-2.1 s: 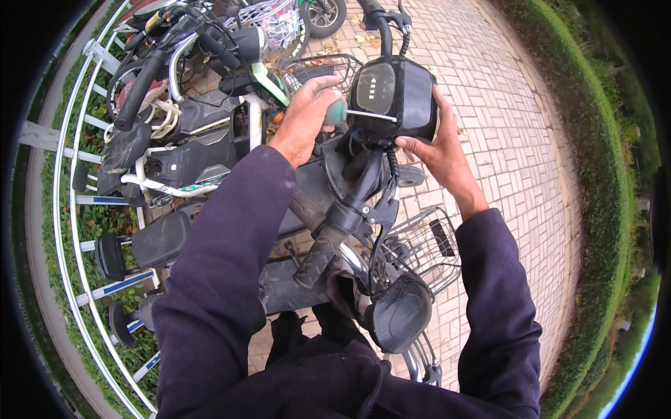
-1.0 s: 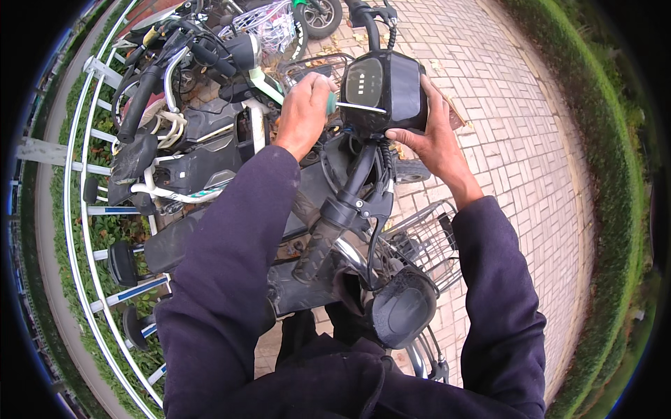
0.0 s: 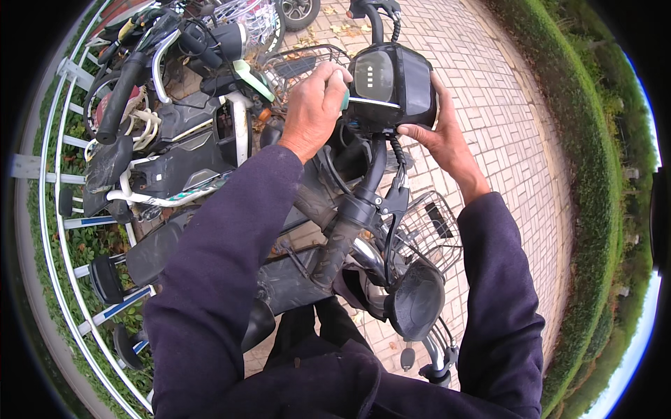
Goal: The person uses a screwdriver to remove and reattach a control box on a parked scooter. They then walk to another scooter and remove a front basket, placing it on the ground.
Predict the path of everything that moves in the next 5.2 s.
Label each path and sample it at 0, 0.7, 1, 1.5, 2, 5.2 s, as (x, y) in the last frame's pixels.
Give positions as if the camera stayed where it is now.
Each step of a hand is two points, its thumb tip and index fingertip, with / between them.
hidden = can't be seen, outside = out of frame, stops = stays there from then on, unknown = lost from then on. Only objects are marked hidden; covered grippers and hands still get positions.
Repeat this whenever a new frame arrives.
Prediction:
green-handled screwdriver: (350, 100) (351, 99) (348, 104) (350, 102) (346, 107) (244, 297)
left hand: (340, 76)/(345, 83) (342, 71)/(341, 86) (344, 78)/(346, 86) (343, 77)/(340, 83) (335, 72)/(345, 102) (234, 285)/(247, 290)
right hand: (397, 133)/(429, 76) (397, 132)/(431, 76) (397, 133)/(427, 76) (394, 132)/(430, 78) (394, 132)/(429, 78) (425, 389)/(455, 355)

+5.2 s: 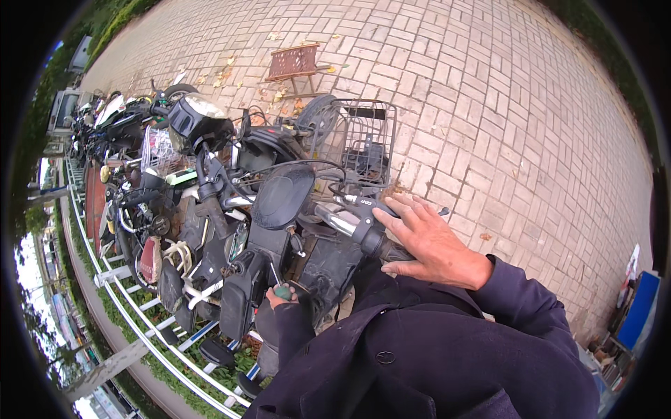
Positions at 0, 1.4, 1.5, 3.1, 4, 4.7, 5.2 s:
green-handled screwdriver: (281, 289) (333, 254) (336, 268) hidden (424, 109) (389, 88) hidden
left hand: (267, 286)/(279, 283) (310, 246)/(325, 236) (314, 261)/(327, 248) (416, 209)/(424, 214) (409, 113)/(418, 115) (376, 94)/(384, 96) (376, 107)/(380, 101)
right hand: (389, 266)/(380, 209) (391, 268)/(359, 219) (405, 265)/(368, 222) (480, 61)/(478, 63) (352, 19)/(353, 22) (320, 43)/(324, 41) (306, 58)/(307, 58)

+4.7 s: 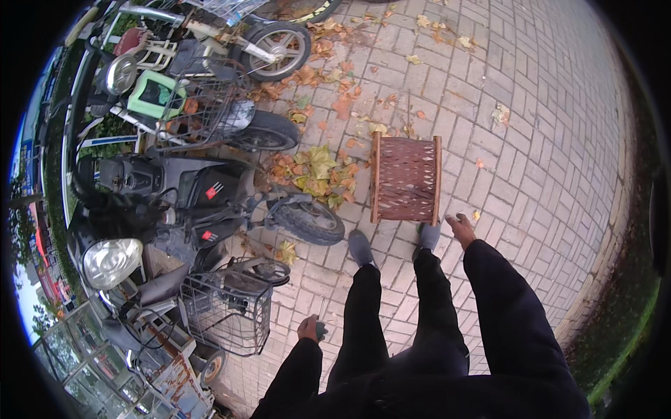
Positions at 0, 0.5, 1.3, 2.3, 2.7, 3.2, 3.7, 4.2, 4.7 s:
green-handled screwdriver: (320, 329) hidden hidden hidden hidden outside hidden hidden hidden
brown woven folding stool: (406, 179) (408, 185) (555, 229) (571, 62) (564, 15) hidden hidden hidden hidden
left hand: (315, 314)/(317, 317) (298, 311)/(304, 317) (340, 148)/(344, 160) outside outside outside unknown
right hand: (447, 219)/(457, 216) (422, 196)/(425, 193) (542, 221)/(548, 225) (572, 86)/(576, 93) (580, 47)/(586, 51) outside/(559, 2) unknown

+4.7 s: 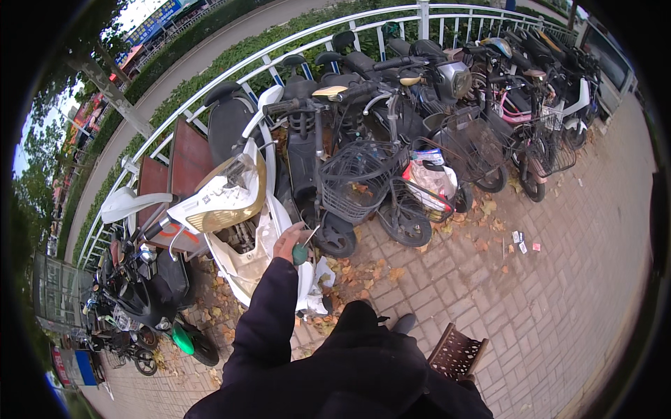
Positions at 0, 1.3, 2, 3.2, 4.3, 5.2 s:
green-handled screwdriver: (302, 249) (313, 157) hidden hidden hidden hidden
brown woven folding stool: (457, 353) (442, 263) (441, 268) (424, 272) (403, 274) (392, 271)
black scooter with front basket and cream headlight: (335, 168) (335, 168) (342, 158) (322, 175) (319, 172) (313, 175)
left hand: (293, 230)/(301, 224) (306, 138)/(304, 136) (296, 116)/(280, 110) (262, 112)/(258, 103) (254, 105)/(247, 96) (210, 99)/(226, 91)
right hand: (459, 372)/(464, 370) (461, 283)/(467, 282) (456, 287)/(467, 287) (449, 287)/(458, 290) (416, 293)/(421, 287) (404, 283)/(404, 273)

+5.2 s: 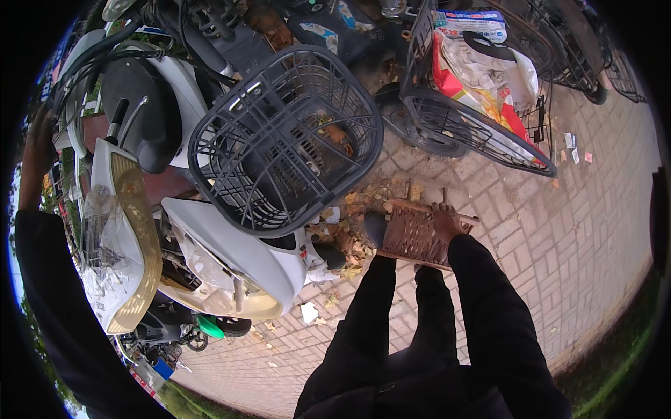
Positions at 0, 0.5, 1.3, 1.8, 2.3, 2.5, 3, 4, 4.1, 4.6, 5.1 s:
green-handled screwdriver: hidden hidden hidden (192, 210) (344, 192) (359, 185) (461, 240) (479, 328) (483, 327) (475, 330) (490, 301)
brown woven folding stool: (421, 236) (433, 226) stops
black scooter with front basket and cream headlight: (257, 89) (258, 94) (259, 107) (252, 73) (252, 73) (252, 73) (252, 73) (256, 70) (256, 70) (241, 74) (250, 65)
left hand: (45, 132)/(50, 106) (67, 108)/(66, 95) (63, 108)/(55, 99) (157, 168)/(179, 151) (338, 204)/(344, 185) (355, 208)/(368, 185) (156, 170)/(163, 147) (115, 21)/(117, 37) (112, 25)/(116, 36) (88, 62)/(94, 61) (120, 19)/(120, 48)
right hand: (436, 221)/(433, 204) (454, 258)/(455, 241) (484, 244)/(483, 228) (473, 257)/(469, 228) (354, 232)/(367, 200) (348, 227)/(364, 182) (439, 251)/(448, 237) (478, 320)/(475, 319) (481, 320)/(479, 320) (470, 324)/(468, 327) (481, 300)/(481, 297)

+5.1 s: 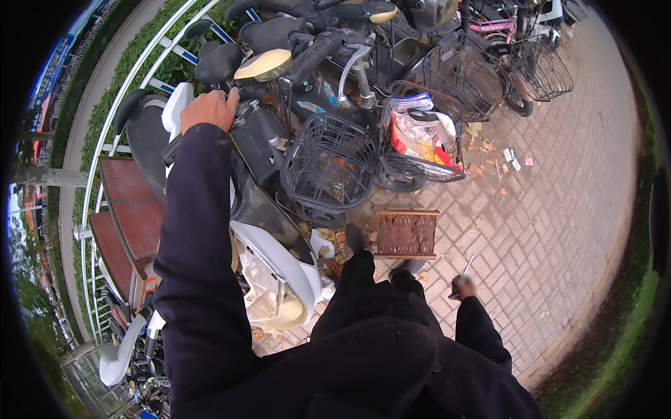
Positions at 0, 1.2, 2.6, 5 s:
green-handled screwdriver: (461, 279) (484, 282) (479, 261) (469, 253)
brown woven folding stool: (406, 234) (406, 234) (406, 234) (468, 220)
black scooter with front basket and cream headlight: (290, 138) (300, 178) (338, 187) (355, 218)
left hand: (233, 91)/(220, 109) (206, 157)/(202, 158) (388, 257)/(366, 243) (380, 292)/(375, 297)
right hand: (454, 279)/(455, 279) (474, 282)/(476, 280) (472, 265)/(474, 265) (470, 260)/(469, 247)

